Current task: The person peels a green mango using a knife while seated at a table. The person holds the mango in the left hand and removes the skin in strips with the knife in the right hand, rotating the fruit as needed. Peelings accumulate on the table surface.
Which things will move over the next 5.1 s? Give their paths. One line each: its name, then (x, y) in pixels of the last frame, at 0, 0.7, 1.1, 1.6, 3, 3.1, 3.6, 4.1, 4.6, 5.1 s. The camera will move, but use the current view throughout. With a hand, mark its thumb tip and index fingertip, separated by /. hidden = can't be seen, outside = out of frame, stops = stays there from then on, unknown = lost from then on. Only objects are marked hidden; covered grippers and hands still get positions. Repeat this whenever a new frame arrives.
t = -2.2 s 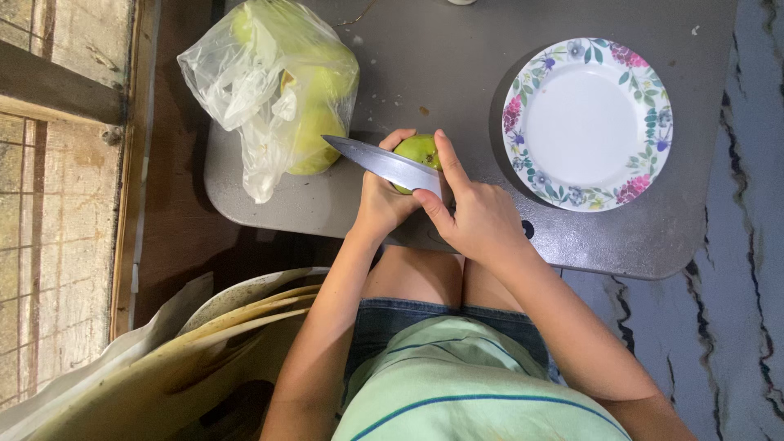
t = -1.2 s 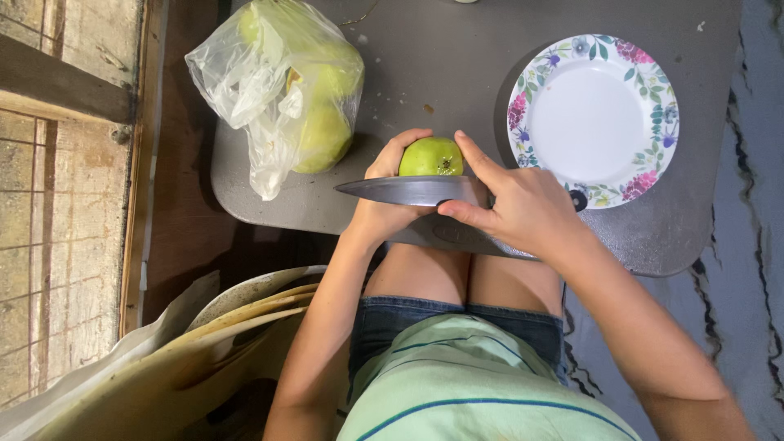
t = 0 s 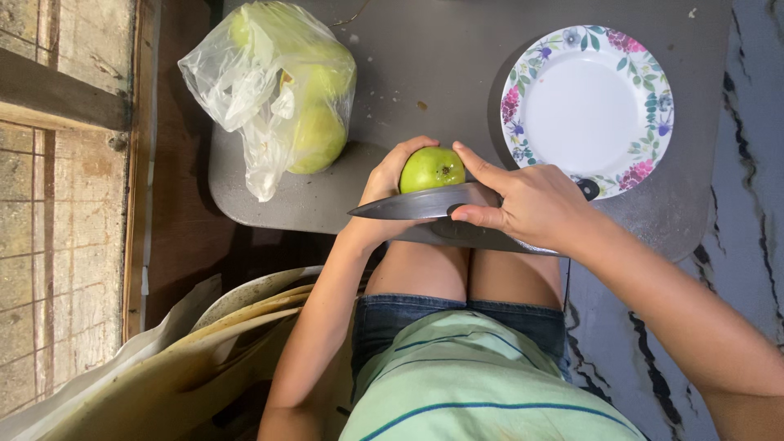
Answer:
green mango: (432, 175) (422, 164) (420, 161) (421, 154) (421, 172) (423, 177) (425, 185) (423, 170) (420, 171) (435, 172)
black-handled kitchen knife: (450, 200) (429, 187) (423, 181) (415, 158) (442, 197) (446, 202) (441, 209) (427, 181) (420, 144) (445, 94)
left hand: (445, 210)/(435, 143) (439, 200)/(415, 134) (435, 193)/(412, 130) (436, 181)/(406, 125) (429, 206)/(417, 141) (435, 200)/(423, 144) (429, 224)/(431, 157) (433, 207)/(417, 143) (440, 180)/(414, 135) (441, 195)/(423, 144)
right hand: (454, 224)/(455, 144) (435, 207)/(450, 134) (432, 202)/(448, 133) (418, 176)/(448, 119) (449, 215)/(450, 136) (453, 223)/(445, 145) (455, 226)/(444, 156) (434, 198)/(440, 135) (430, 164)/(441, 127) (463, 113)/(462, 105)

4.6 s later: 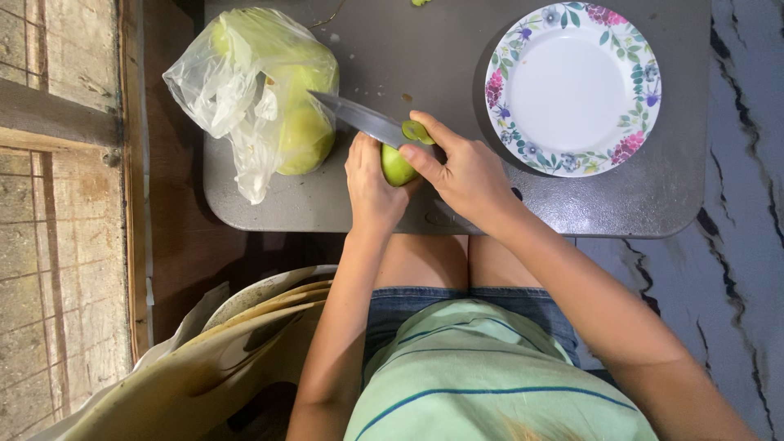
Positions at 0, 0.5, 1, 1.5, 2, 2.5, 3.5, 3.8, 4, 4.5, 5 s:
green mango: (402, 162) (417, 161) (392, 166) (374, 166) (437, 161) (425, 131) (399, 135) (406, 143) (409, 146) (409, 146) (405, 141)
black-handled kitchen knife: (397, 135) (418, 82) (442, 87) (436, 87) (455, 76) (441, 87) (413, 182) (423, 189) (426, 184) (421, 187) (411, 180)
left hand: (424, 170)/(392, 126) (426, 184)/(401, 135) (417, 181)/(376, 136) (403, 182)/(358, 137) (444, 195)/(440, 98) (449, 163)/(418, 93) (356, 109)/(404, 110) (381, 112)/(413, 116) (384, 114)/(418, 119) (387, 112)/(414, 119) (381, 116)/(408, 119)
right hand: (407, 153)/(418, 116) (435, 100)/(438, 92) (455, 129)/(446, 109) (458, 128)/(456, 128) (484, 42)/(452, 126) (455, 92)/(436, 136) (423, 199)/(420, 122) (426, 213)/(419, 125) (428, 211)/(417, 131) (426, 205)/(441, 108) (414, 198)/(421, 123)

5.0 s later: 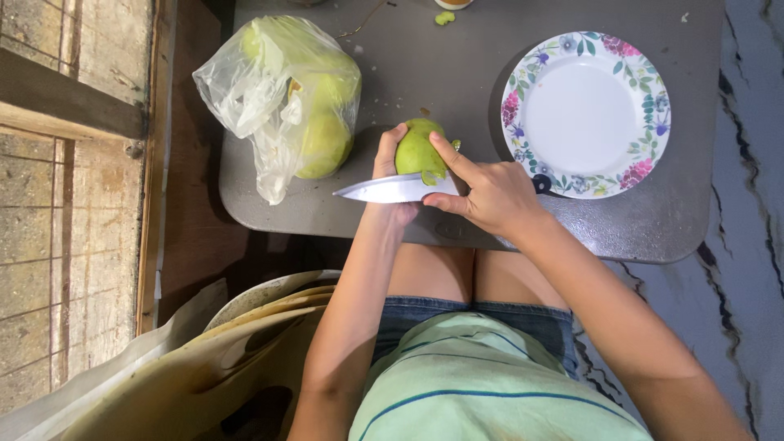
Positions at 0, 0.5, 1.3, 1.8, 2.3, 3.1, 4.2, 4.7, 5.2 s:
green mango: (420, 149) (420, 155) (407, 147) (402, 150) (398, 147) (409, 143) (413, 155) (408, 150) (406, 140)
black-handled kitchen knife: (425, 187) (449, 102) (424, 187) (415, 175) (462, 116) (429, 166) (421, 186) (414, 143) (432, 170)
left hand: (399, 124)/(424, 129) (394, 131)/(420, 120) (380, 123)/(419, 122) (375, 127)/(414, 124) (363, 127)/(402, 114) (370, 123)/(403, 115) (392, 124)/(421, 132) (384, 119)/(416, 118) (380, 110)/(423, 115)
right hand: (427, 205)/(438, 133) (461, 107)/(449, 101) (431, 205)/(421, 133) (421, 194)/(422, 136) (485, 108)/(434, 111) (435, 185)/(446, 111) (424, 208)/(421, 127) (417, 160)/(421, 118) (432, 185)/(439, 109)

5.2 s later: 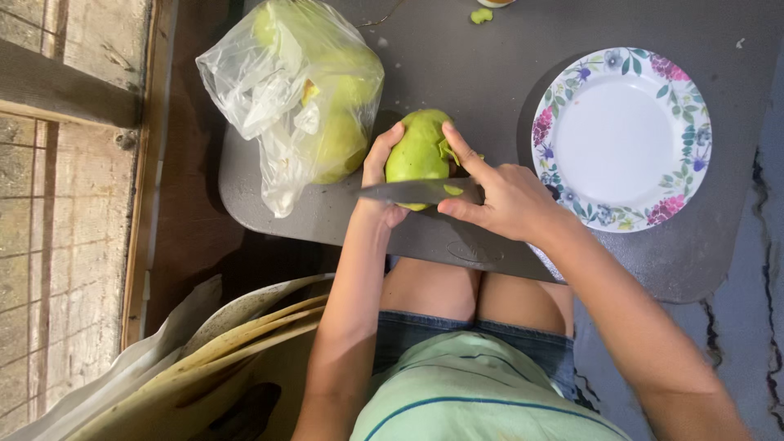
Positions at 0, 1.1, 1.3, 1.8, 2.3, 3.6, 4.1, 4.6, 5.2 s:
green mango: (419, 157) (414, 160) (412, 161) (415, 172) (415, 168) (418, 179) (420, 179) stops
black-handled kitchen knife: (443, 191) (417, 164) (426, 147) (434, 191) (427, 179) (435, 168) (436, 177) (439, 176) (429, 163)
left hand: (395, 125)/(438, 131) (385, 133)/(408, 116) (383, 134)/(419, 128) (385, 140)/(431, 144) (382, 142)/(415, 131) (391, 146)/(432, 146) (385, 146)/(434, 152) (387, 148)/(434, 152) (386, 154)/(431, 150)
right hand: (443, 208)/(456, 126) (422, 186)/(435, 130) (438, 171)/(430, 140) (445, 204)/(459, 127) (431, 195)/(452, 125) (452, 183)/(433, 152) (441, 196)/(460, 121) (442, 194)/(449, 130) (439, 181)/(440, 136)

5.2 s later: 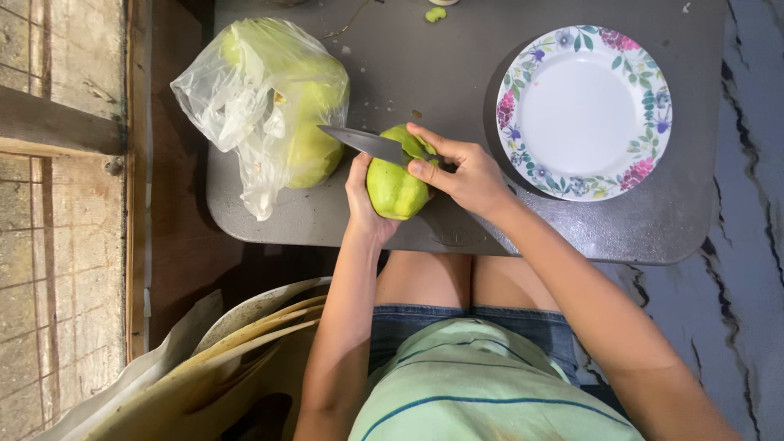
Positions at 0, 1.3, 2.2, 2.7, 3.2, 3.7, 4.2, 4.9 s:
green mango: (399, 175) (384, 171) (394, 176) (392, 178) (399, 185) (397, 184) (399, 187) (405, 182)
black-handled kitchen knife: (402, 153) (454, 128) (473, 129) (478, 131) (419, 175) (411, 168) (399, 152) (406, 138)
left hand: (362, 150)/(405, 142) (351, 144)/(402, 144) (358, 152)/(416, 139) (357, 156)/(409, 144) (363, 156)/(410, 155) (362, 160)/(403, 148) (367, 165)/(389, 140) (376, 160)/(394, 133)
right hand: (412, 169)/(410, 127) (470, 110)/(425, 140) (485, 130)/(464, 158) (493, 128)/(441, 145) (419, 193)/(443, 118) (407, 181)/(418, 131) (405, 167)/(419, 137) (417, 152)/(415, 134)

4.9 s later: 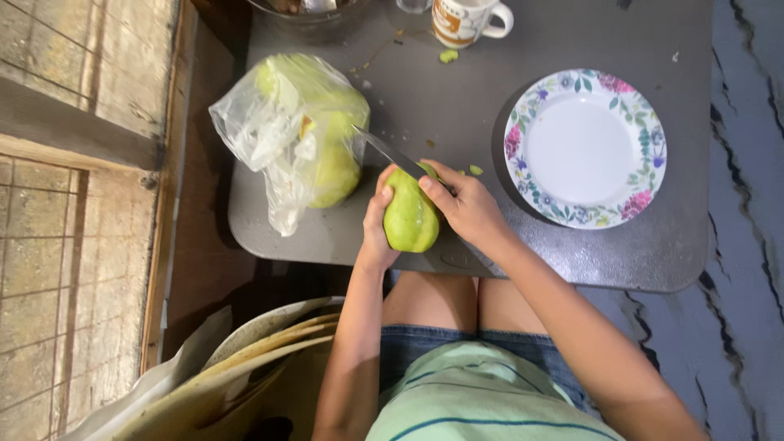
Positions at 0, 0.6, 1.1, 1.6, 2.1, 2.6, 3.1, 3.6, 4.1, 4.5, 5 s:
green mango: (412, 209) (410, 214) (409, 216) (398, 218) (390, 211) (408, 214) (410, 216) (411, 218) (416, 223) (403, 225) (400, 222)
black-handled kitchen knife: (414, 169) (422, 190) (414, 170) (456, 160) (431, 183) (425, 203) (427, 215) (425, 211) (438, 179) (424, 220) (413, 209)
left hand: (385, 188)/(402, 164) (380, 194)/(409, 170) (388, 193)/(402, 168) (365, 197)/(402, 167) (360, 188)/(406, 185) (380, 183)/(421, 183) (386, 184)/(426, 187) (388, 191)/(424, 194) (401, 200)/(425, 184) (381, 195)/(412, 185) (378, 195)/(404, 181)
right hand: (425, 182)/(422, 166) (426, 206)/(433, 155) (429, 188)/(423, 170) (466, 157)/(465, 195) (434, 177)/(428, 149) (421, 217)/(423, 145) (431, 229)/(431, 158) (424, 228)/(431, 166) (458, 191)/(441, 162) (428, 236)/(417, 168) (413, 226)/(414, 164)

